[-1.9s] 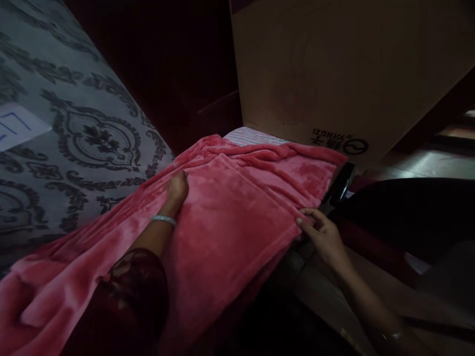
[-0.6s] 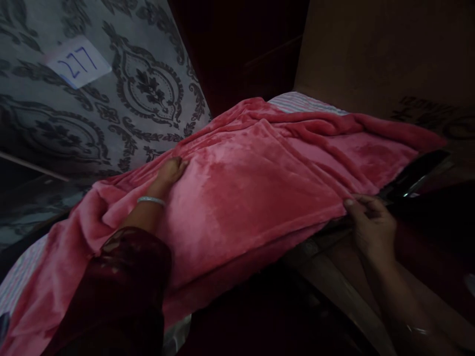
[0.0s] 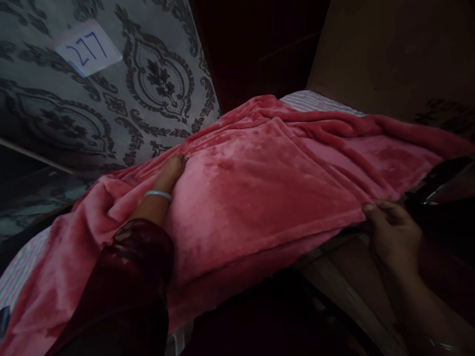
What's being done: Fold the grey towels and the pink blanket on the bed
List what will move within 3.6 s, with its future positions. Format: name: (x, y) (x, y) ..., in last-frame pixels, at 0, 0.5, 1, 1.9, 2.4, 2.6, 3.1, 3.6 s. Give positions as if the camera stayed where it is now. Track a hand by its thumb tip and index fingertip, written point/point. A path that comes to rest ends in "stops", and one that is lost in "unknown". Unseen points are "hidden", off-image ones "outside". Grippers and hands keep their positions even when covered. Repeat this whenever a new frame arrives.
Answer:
pink fleece blanket: (215, 208) (221, 194) (236, 186) (242, 189) (217, 206) (204, 214) (183, 232) (174, 230)
left hand: (187, 158)/(184, 162) (224, 142)/(218, 148) (266, 122)/(262, 126) (268, 121)/(267, 124) (243, 109)/(243, 107) (217, 115)/(216, 118) (192, 152)/(189, 156) (166, 165)/(165, 160)
right hand: (363, 204)/(370, 204) (365, 197)/(363, 191) (357, 193)/(352, 184) (360, 191)/(358, 181) (378, 197)/(386, 175) (319, 235)/(313, 216) (233, 260)/(209, 255) (186, 281)/(171, 272)

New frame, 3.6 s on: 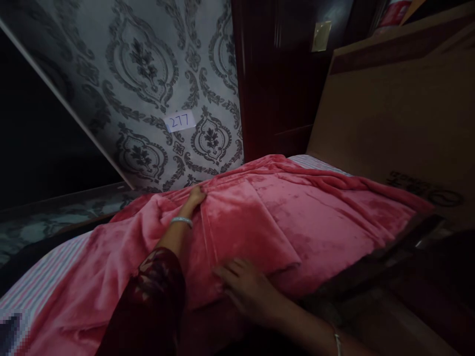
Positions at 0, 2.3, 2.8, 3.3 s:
pink fleece blanket: (212, 242) (243, 235) (239, 240) (230, 239)
left hand: (207, 191)/(206, 187) (202, 314)/(206, 295) (196, 298)/(207, 278) (195, 303)/(207, 286)
right hand: (227, 284)/(215, 273) (309, 175)/(315, 175) unknown

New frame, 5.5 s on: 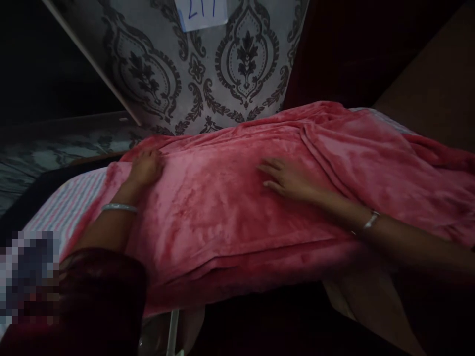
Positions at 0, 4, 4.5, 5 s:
pink fleece blanket: (241, 198) (230, 206) (239, 200) (240, 190)
right hand: (262, 185)/(256, 171) (282, 249)/(268, 244) (349, 200)/(347, 180) (371, 179)/(354, 162)

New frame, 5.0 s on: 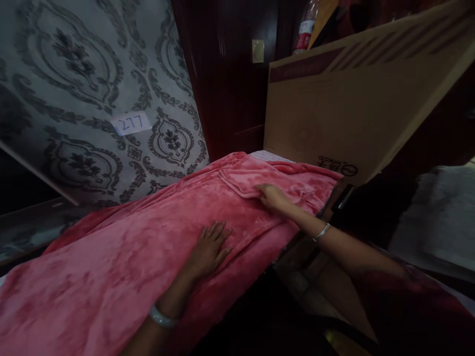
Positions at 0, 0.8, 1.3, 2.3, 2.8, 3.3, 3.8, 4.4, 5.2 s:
pink fleece blanket: (186, 232) (181, 242) (181, 235) (211, 215) (213, 216) (215, 214) (213, 225) (212, 221) (198, 224)
left hand: (229, 248)/(231, 230) (230, 248)/(231, 230) (223, 215)/(221, 220) unknown
right hand: (263, 194)/(254, 187) (248, 220)/(239, 208) (251, 224)/(242, 208) (257, 228)/(247, 213) (247, 227)/(237, 218) (245, 228)/(239, 221) (246, 227)/(240, 221) (266, 218)/(259, 212) (302, 205)/(290, 193)

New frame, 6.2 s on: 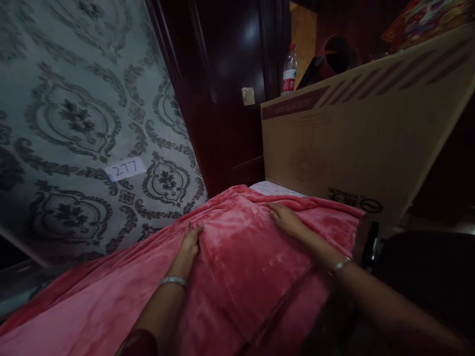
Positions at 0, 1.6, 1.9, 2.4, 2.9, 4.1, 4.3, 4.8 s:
pink fleece blanket: (197, 282) (192, 289) (193, 297) (190, 298) (185, 288) (173, 301) (167, 313) (149, 343)
left hand: (204, 228)/(191, 220) (203, 236)/(197, 219) (211, 235)/(213, 223) (212, 237)/(212, 228) (233, 258)/(230, 240) (271, 344)/(267, 293) outside/(261, 305) outside
right hand: (273, 212)/(265, 203) (235, 211)/(235, 204) (230, 224)/(229, 213) (242, 326)/(227, 294) (246, 287)/(236, 281) (281, 248)/(278, 233) (281, 249)/(277, 234) (247, 313)/(238, 285)

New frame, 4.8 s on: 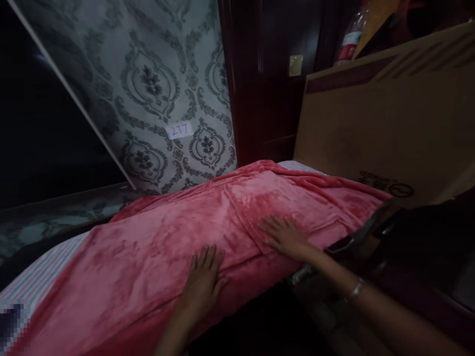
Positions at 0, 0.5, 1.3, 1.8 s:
left hand: (222, 277)/(224, 253) (227, 273)/(231, 254) (246, 265)/(253, 251) (250, 268)/(251, 257)
right hand: (264, 238)/(258, 223) (287, 207)/(282, 200) (238, 211)/(236, 199) (232, 191)/(232, 188)

